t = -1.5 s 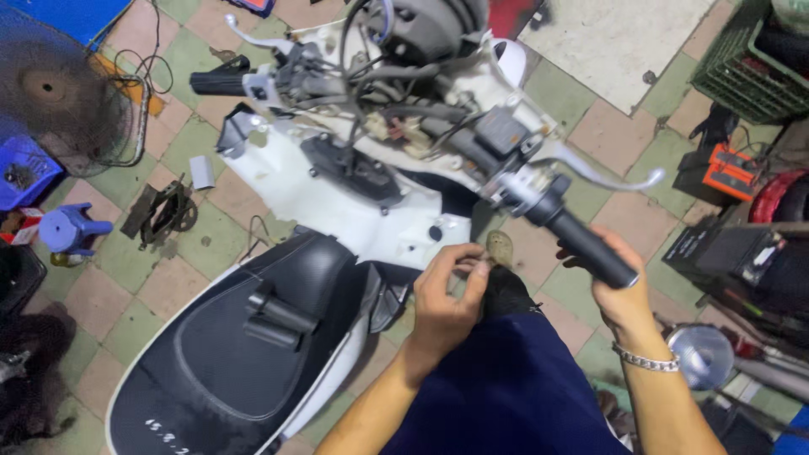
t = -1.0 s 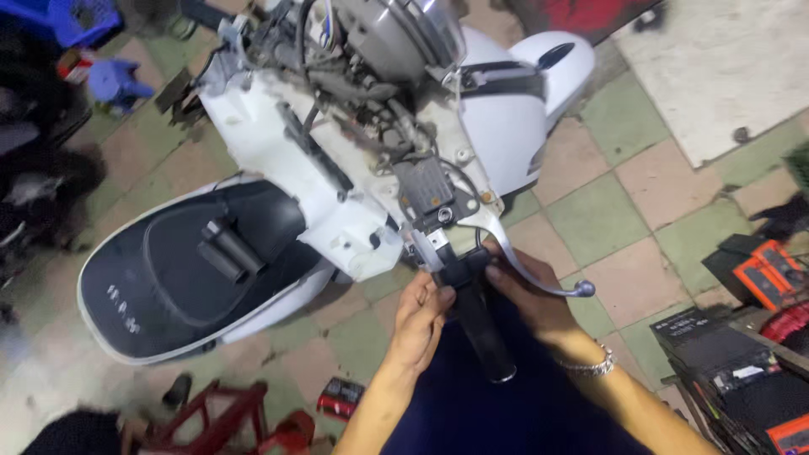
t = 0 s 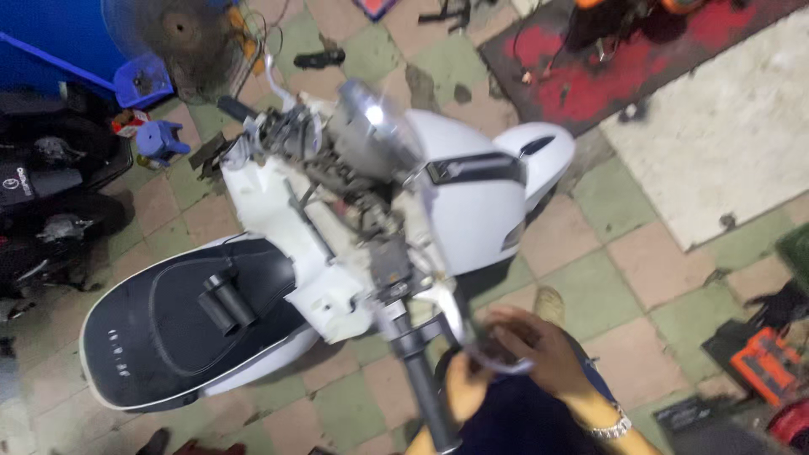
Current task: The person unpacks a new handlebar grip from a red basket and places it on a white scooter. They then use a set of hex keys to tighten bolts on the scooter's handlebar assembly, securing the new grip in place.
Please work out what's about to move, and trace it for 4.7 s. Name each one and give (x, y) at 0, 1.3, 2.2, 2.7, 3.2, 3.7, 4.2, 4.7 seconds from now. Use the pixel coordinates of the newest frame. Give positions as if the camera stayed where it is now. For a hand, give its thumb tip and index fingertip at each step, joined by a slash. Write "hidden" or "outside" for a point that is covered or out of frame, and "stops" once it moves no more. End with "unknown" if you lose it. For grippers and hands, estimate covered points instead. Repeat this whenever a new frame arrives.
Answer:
left hand: (492, 356)/(494, 348) outside outside outside outside outside outside outside
right hand: (501, 335)/(492, 312) outside outside outside outside outside outside outside

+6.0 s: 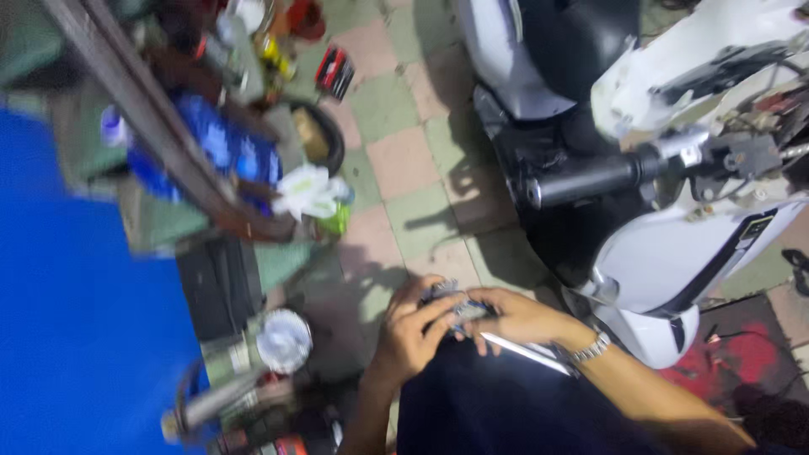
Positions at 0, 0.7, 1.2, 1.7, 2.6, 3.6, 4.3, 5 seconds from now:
hex key set in blue holder: (490, 326) (509, 144) (537, 60) (537, 55) outside outside outside outside
left hand: (451, 321)/(458, 301) (510, 106)/(521, 99) outside outside outside outside outside outside
right hand: (467, 325)/(452, 314) (493, 142)/(491, 138) (549, 43)/(552, 52) (552, 38)/(562, 56) outside outside outside outside

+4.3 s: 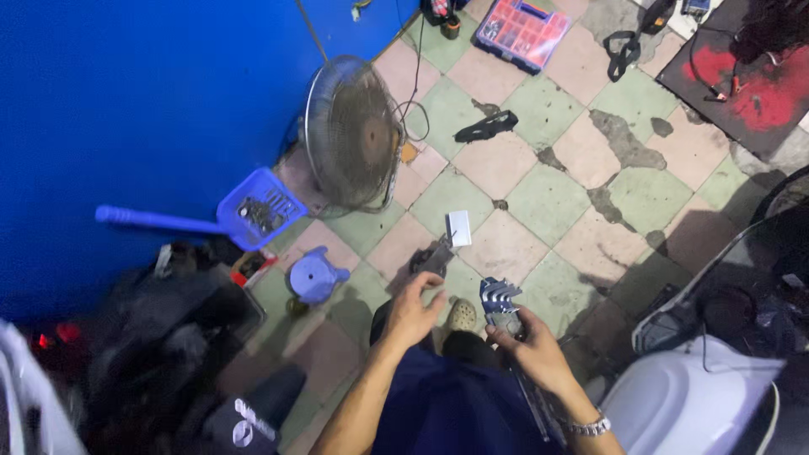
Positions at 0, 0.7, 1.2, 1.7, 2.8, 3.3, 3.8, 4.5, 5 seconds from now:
hex key set in blue holder: (508, 331) (359, 170) (376, 170) (479, 281) outside outside outside outside outside
floor fan with wire cage: (350, 136) (348, 139) (347, 135) (360, 150) stops
left hand: (441, 291)/(434, 280) (333, 141)/(290, 121) (321, 140)/(287, 111) (470, 248)/(485, 238) outside outside outside outside outside
right hand: (490, 331)/(497, 317) (342, 155)/(355, 164) (359, 154)/(375, 159) (466, 272)/(473, 265) outside outside outside outside outside

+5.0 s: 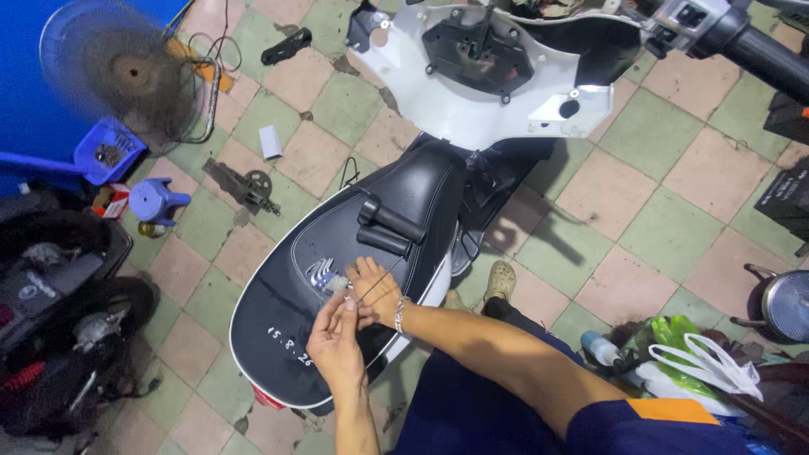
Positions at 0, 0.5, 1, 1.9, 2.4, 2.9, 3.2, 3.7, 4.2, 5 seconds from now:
hex key set in blue holder: (336, 283) (351, 295) stops
thin silver hex key: (350, 291) (603, 173) (651, 108) (652, 104) (655, 102) (675, 92) (674, 92) (715, 52) (758, 10) (710, 23)
left hand: (349, 305)/(345, 293) (566, 199)/(561, 192) (628, 130)/(634, 125) (624, 133)/(631, 139) (625, 125)/(634, 127) (640, 128)/(650, 125) (635, 138)/(646, 139) (736, 93)/(729, 84) (760, 4)/(750, 10) (716, 31)/(700, 37)
right hand: (352, 295)/(350, 275) (612, 164)/(597, 157) (675, 80)/(654, 81) (672, 79)/(658, 80) (672, 74)/(659, 75) (680, 72)/(671, 77) (669, 87)/(666, 84) (755, 103)/(742, 93) outside/(783, 10) (718, 4)/(707, 10)

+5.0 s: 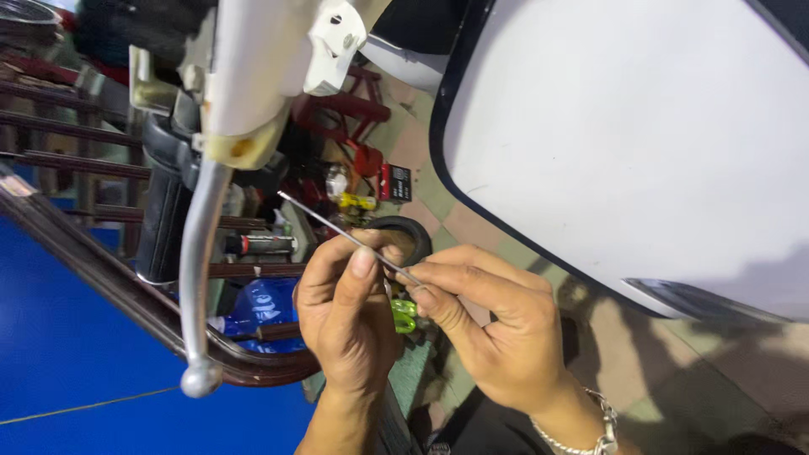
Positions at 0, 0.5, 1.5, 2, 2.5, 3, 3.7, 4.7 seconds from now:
hex key set in blue holder: outside outside outside outside outside outside (251, 51) (169, 127)
thin silver hex key: (351, 239) (318, 219) (344, 239) hidden hidden hidden hidden (83, 111)
left hand: (360, 260)/(367, 240) (309, 234)/(319, 212) (314, 239)/(323, 222) (348, 274)/(346, 256) (366, 289)/(374, 276) outside (251, 71)/(261, 68) (80, 119)/(86, 113)
right hand: (417, 291)/(412, 267) (378, 260)/(369, 244) (371, 251)/(358, 252) (399, 276)/(390, 283) (403, 317)/(409, 303) (330, 201)/(340, 198) (236, 71)/(259, 61) (166, 148)/(184, 134)

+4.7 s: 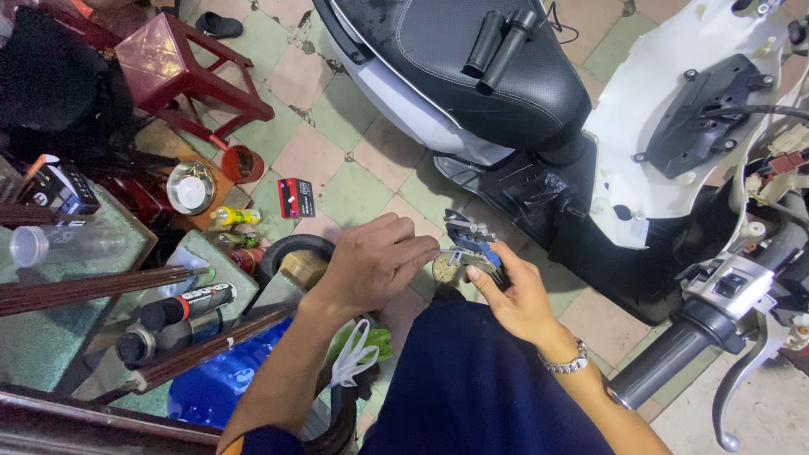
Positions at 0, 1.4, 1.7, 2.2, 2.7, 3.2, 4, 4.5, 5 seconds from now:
hex key set in blue holder: (478, 253) (490, 290) (497, 291) (470, 258) (441, 135) (440, 28) (440, 28) (440, 28) hidden
thin silver hex key: (445, 252) (463, 251) hidden hidden hidden hidden hidden hidden hidden
thin silver hex key: hidden hidden hidden (439, 237) (418, 235) (405, 233) (681, 362) (747, 372) (722, 359)
left hand: (432, 259)/(432, 249) (447, 246)/(451, 232) (460, 288)/(477, 261) (438, 238)/(436, 228) (345, 171)/(344, 166) (398, 258)/(407, 251) (689, 370)/(681, 354) (739, 354)/(731, 342) (733, 347)/(721, 328)
right hand: (467, 272)/(470, 253) (477, 292)/(464, 288) (482, 285)/(468, 279) (466, 267)/(469, 258) (430, 131)/(437, 116) (441, 84)/(444, 80) (710, 391)/(690, 393) (772, 389)/(751, 409) (727, 365)/(711, 378)

